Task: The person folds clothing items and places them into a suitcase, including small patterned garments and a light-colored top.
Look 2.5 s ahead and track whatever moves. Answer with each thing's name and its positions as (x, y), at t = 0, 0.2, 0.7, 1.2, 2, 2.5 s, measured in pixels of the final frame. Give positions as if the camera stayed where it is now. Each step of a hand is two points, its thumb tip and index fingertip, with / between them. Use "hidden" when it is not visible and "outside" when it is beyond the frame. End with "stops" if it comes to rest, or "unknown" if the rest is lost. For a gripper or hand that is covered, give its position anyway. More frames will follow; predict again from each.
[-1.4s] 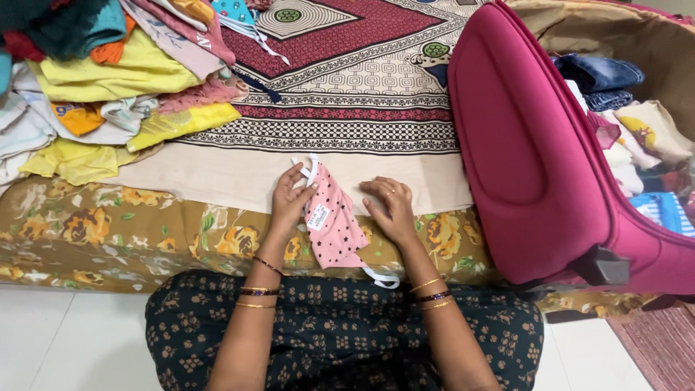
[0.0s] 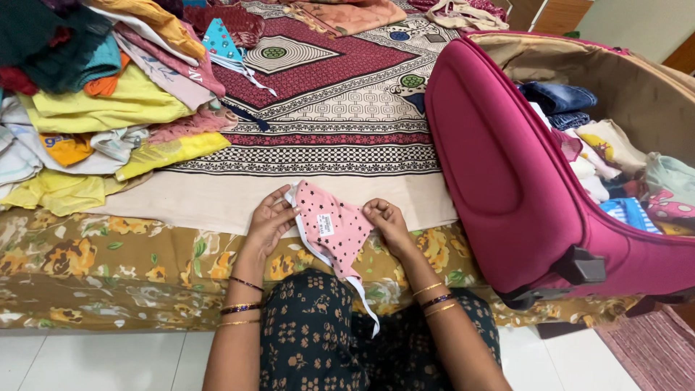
pink star-patterned cloth with white ties: (331, 227) (327, 228) (326, 218) (370, 223) (351, 218) (344, 217)
left hand: (296, 209)/(289, 187) (296, 208)/(286, 183) (288, 203)/(280, 180) (335, 227)/(345, 191) (303, 203)/(308, 201) (293, 241)/(288, 227)
right hand: (365, 208)/(364, 210) (352, 233)/(353, 225) (346, 193)/(351, 196) (350, 176)/(347, 171) (410, 207)/(403, 197) (392, 245)/(399, 226)

